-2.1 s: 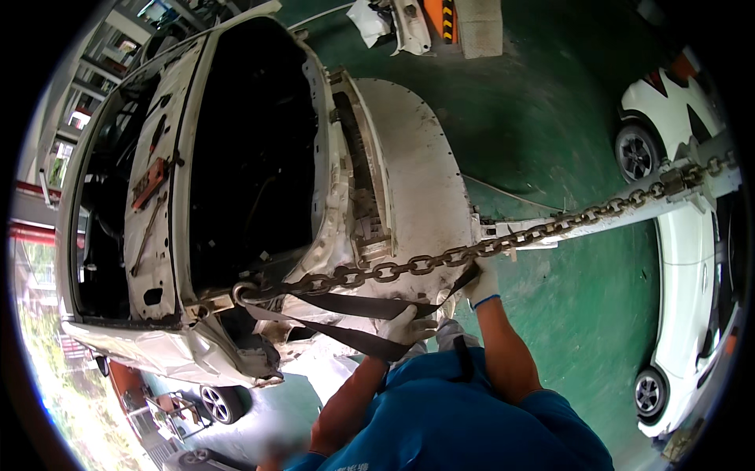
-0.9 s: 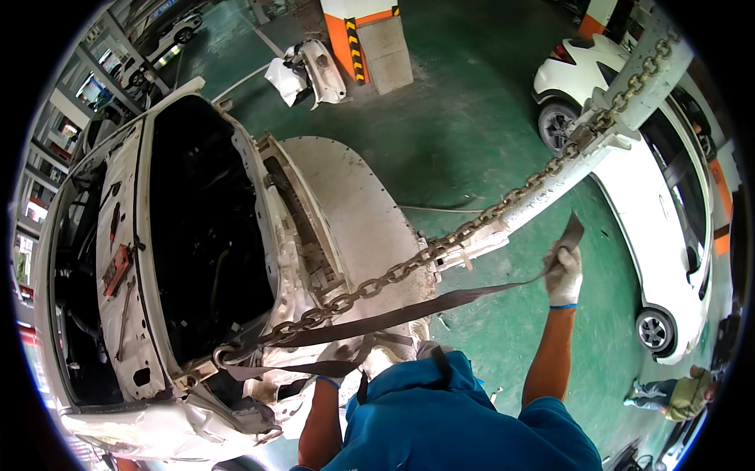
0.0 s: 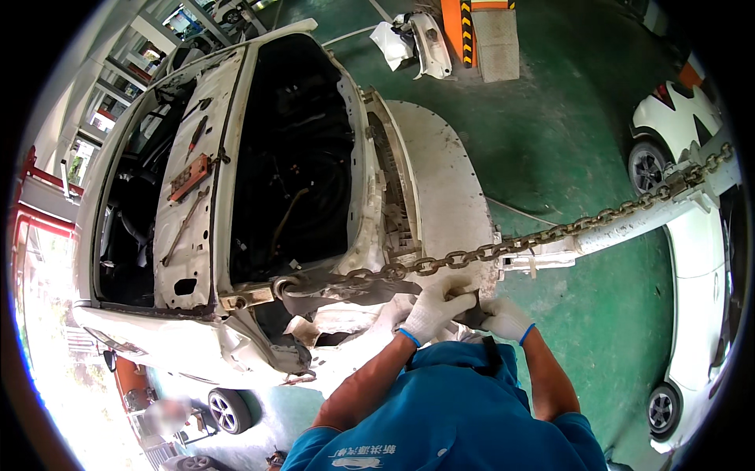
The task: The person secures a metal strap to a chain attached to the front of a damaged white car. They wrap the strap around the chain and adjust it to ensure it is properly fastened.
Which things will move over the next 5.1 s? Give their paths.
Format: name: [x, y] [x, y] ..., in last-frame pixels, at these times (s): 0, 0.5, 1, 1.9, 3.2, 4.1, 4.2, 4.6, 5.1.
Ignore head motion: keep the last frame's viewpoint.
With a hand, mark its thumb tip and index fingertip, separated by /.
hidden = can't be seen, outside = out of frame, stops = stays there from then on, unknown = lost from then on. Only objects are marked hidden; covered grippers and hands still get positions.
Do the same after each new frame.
dark grey webbing strap: [383, 290] [387, 285] [386, 287] [381, 285] [387, 282] [459, 198] [438, 164] [480, 194] [458, 263]
left hand: [473, 292]/[469, 284] [455, 290]/[452, 287] [461, 287]/[456, 283] [469, 256]/[470, 247] [479, 247]/[472, 243] [414, 100]/[417, 94] [337, 11]/[371, 3] outside [380, 315]/[381, 312]
right hand: [482, 325]/[476, 313] [454, 313]/[461, 280] [464, 302]/[462, 293] [477, 264]/[471, 258] [474, 262]/[476, 251] [509, 238]/[506, 241] [509, 238]/[504, 245] [469, 225]/[468, 225] [584, 120]/[563, 139]

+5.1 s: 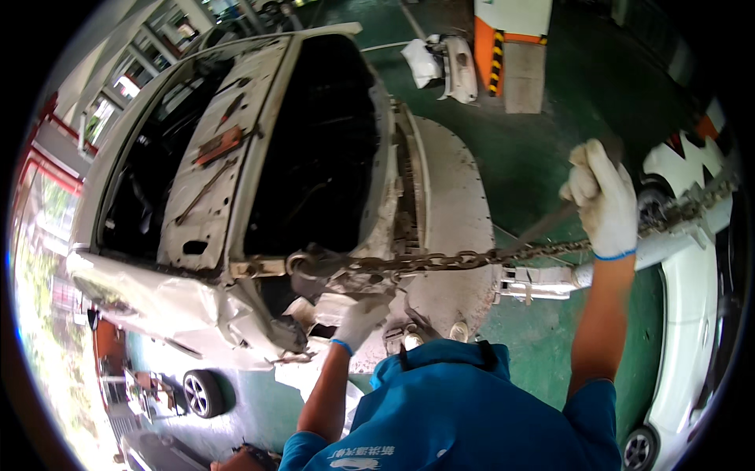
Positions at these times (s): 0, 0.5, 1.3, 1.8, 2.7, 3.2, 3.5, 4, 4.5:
dark grey webbing strap: [472, 259] [411, 268] [415, 316] [408, 313] [419, 309] [414, 307] [409, 310] [401, 312] [406, 291]
left hand: [385, 308]/[386, 306] [362, 286]/[352, 277] [417, 311]/[430, 301] [405, 308]/[423, 297] [408, 306]/[409, 292] [384, 301]/[409, 292] [394, 294]/[417, 292] [413, 307]/[423, 294] [409, 321]/[405, 289]
right hand: [594, 141]/[575, 156] [605, 256]/[591, 235] [351, 351]/[352, 342] [354, 354]/[347, 345] [472, 322]/[471, 297] [452, 289]/[449, 288] [424, 304]/[427, 309] [408, 287]/[418, 301] [411, 317]/[406, 303]

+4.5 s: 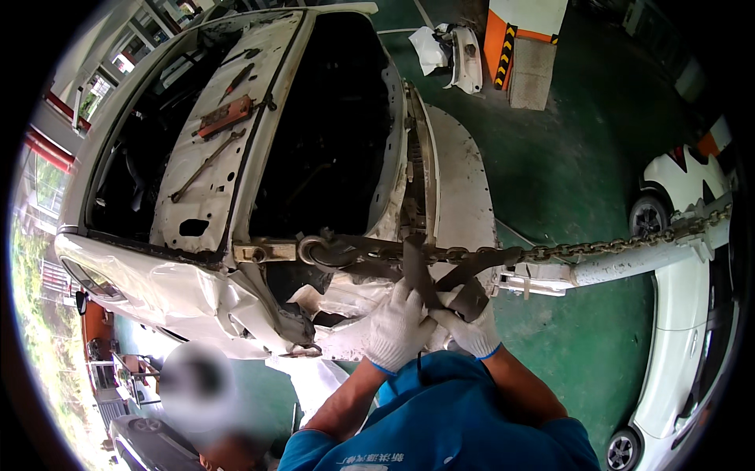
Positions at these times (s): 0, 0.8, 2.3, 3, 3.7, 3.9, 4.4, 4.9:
dark grey webbing strap: [427, 283] [427, 284] [467, 291] [446, 311] [442, 302] [443, 299] [435, 316] [445, 292]
left hand: [427, 314]/[424, 280] [392, 292]/[382, 272] [458, 317]/[470, 287] [449, 314]/[446, 298] [425, 319]/[425, 295] [452, 341]/[442, 314] [430, 238]/[435, 233] [440, 309]/[443, 297]
right hand: [433, 311]/[428, 296] [504, 273]/[493, 270] [460, 361]/[461, 322] [468, 319]/[470, 292] [458, 301]/[456, 291] [458, 291]/[455, 281] [457, 298]/[453, 298] [462, 296]/[458, 296]

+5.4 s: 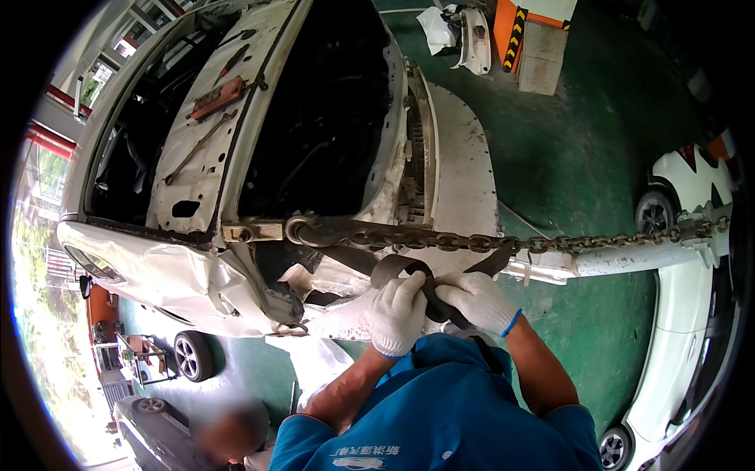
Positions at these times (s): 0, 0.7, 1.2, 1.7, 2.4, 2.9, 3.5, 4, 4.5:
dark grey webbing strap: [422, 280] [430, 283] [419, 296] [420, 299] [418, 304] [406, 306] [404, 311] [409, 293] [408, 291]
left hand: [418, 292]/[421, 275] [427, 298]/[421, 256] [413, 306]/[404, 276] [411, 308]/[406, 283] [400, 323]/[398, 301] [414, 334]/[400, 319] [411, 343]/[399, 331] [423, 335]/[407, 306] [418, 343]/[420, 322]
right hand: [439, 293]/[435, 288] [443, 304]/[432, 297] [444, 316]/[427, 290] [455, 305]/[451, 298] [445, 280]/[441, 275] [433, 267]/[413, 245] [437, 236]/[429, 218] [418, 232]/[415, 235] [438, 192]/[428, 207]

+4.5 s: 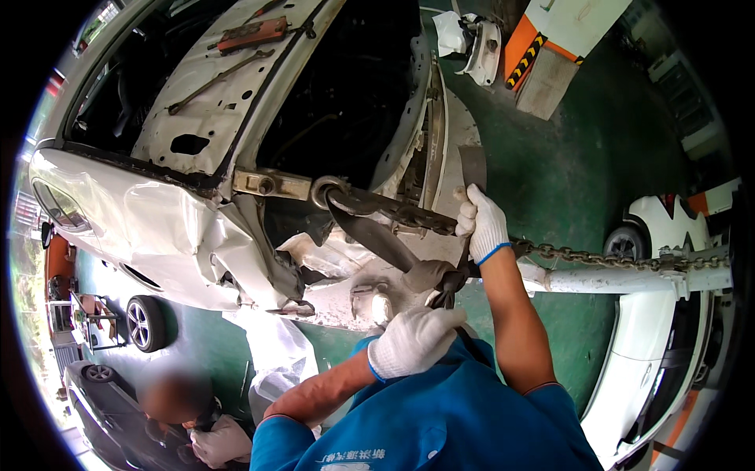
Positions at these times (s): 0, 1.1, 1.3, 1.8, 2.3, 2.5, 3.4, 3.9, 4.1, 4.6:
dark grey webbing strap: [434, 277] [443, 271] [442, 265] [449, 256] [442, 272] [421, 283] [446, 301] [454, 313] [462, 296] [460, 269]
left hand: [446, 330]/[454, 309] [462, 351]/[472, 334] [472, 330]/[462, 321] [470, 344]/[460, 331] [461, 357]/[451, 354] [425, 361]/[412, 348] [465, 317]/[425, 308] [457, 305]/[441, 300] [472, 291]/[448, 286] [454, 270]/[448, 253]
right hand: [470, 185]/[457, 197] [481, 162]/[466, 173] [483, 160]/[467, 170] [507, 152]/[490, 154] [489, 166]/[477, 173] [508, 165]/[495, 179] [538, 270]/[541, 308] [534, 280]/[537, 290] [543, 259]/[543, 270] [531, 212]/[524, 205]

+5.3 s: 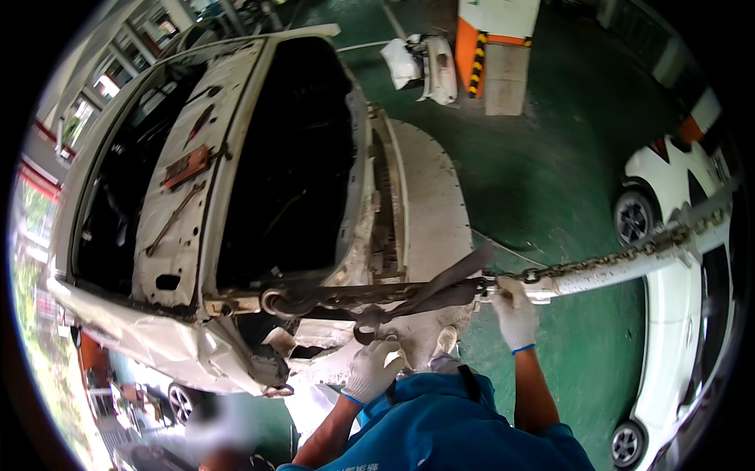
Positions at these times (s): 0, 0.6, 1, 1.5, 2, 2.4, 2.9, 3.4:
red remote control: [186, 166] [186, 166] [186, 166] [186, 166] [186, 166] [184, 172] [202, 173] [182, 206]
left hand: [399, 360]/[395, 347] [386, 350]/[382, 342] [345, 386]/[342, 388] [220, 324]/[208, 310] [148, 296]/[131, 301] stops
right hand: [496, 295]/[499, 283] [481, 363]/[485, 369] [491, 367]/[491, 371] [482, 299]/[474, 287] [280, 197]/[272, 164] [200, 174]/[196, 145] [217, 186]/[211, 143] [192, 228]/[203, 209]

